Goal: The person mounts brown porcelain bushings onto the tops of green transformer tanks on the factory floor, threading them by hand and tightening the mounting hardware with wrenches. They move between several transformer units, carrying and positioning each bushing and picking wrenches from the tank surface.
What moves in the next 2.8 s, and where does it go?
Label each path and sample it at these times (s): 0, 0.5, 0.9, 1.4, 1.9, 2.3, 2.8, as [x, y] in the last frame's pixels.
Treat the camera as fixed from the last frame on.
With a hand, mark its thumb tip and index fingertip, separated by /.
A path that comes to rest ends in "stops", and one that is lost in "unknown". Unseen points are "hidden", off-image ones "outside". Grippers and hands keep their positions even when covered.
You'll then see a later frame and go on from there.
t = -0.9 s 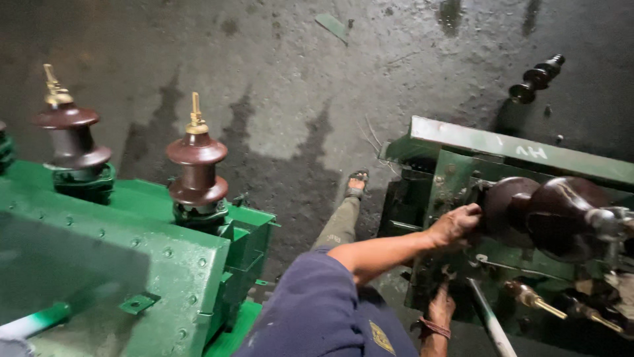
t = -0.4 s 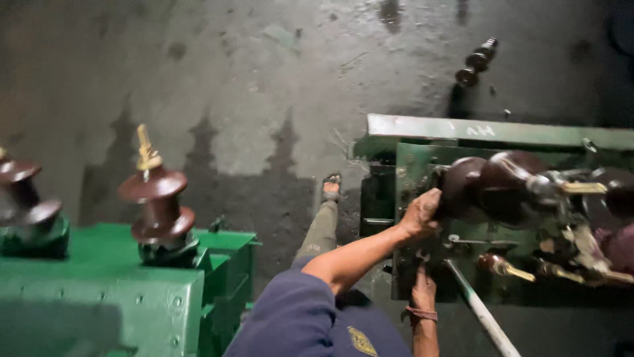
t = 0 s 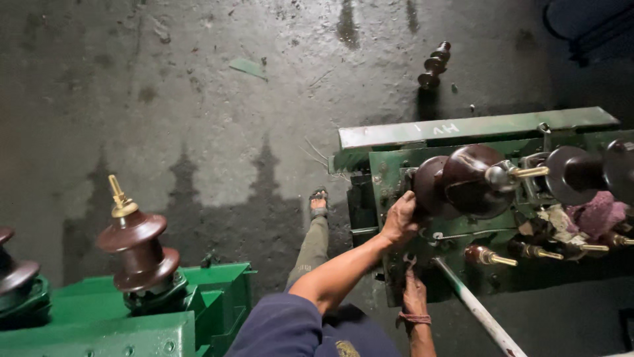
small open-end wrench: [410, 265] [407, 266] [394, 281] [401, 266] [396, 227] [404, 234] [402, 231]
left hand: [429, 219]/[423, 196] [425, 218]/[422, 195] [418, 221]/[413, 197] [407, 224]/[408, 211] [403, 217]/[407, 220] stops
right hand: [409, 265]/[402, 283] [407, 264]/[397, 278] [394, 286]/[390, 298] [404, 269]/[390, 274] [398, 222]/[379, 215] [403, 234]/[400, 233] [403, 223]/[397, 233]

